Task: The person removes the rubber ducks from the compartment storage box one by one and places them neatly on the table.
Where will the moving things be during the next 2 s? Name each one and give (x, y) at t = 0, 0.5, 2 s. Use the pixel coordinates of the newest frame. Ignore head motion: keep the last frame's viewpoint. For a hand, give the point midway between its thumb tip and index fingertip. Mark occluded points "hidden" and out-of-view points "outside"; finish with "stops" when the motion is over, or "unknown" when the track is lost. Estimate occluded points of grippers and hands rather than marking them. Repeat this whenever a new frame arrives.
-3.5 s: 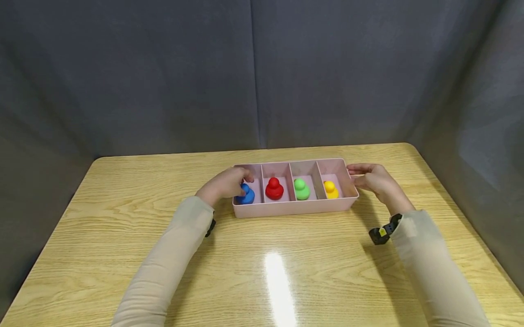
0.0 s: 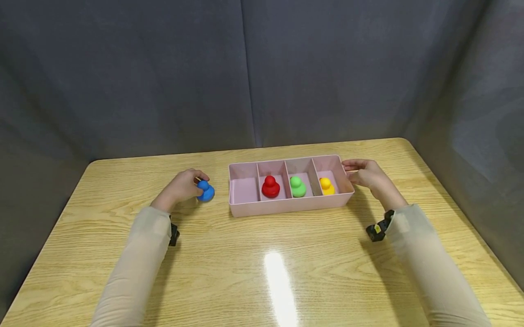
left hand: (211, 185) (211, 183) (270, 169)

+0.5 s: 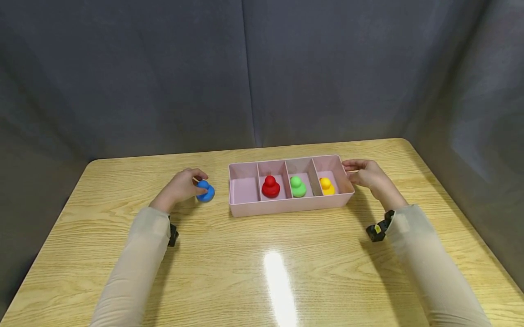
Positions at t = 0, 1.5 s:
left hand: (211, 183) (270, 169)

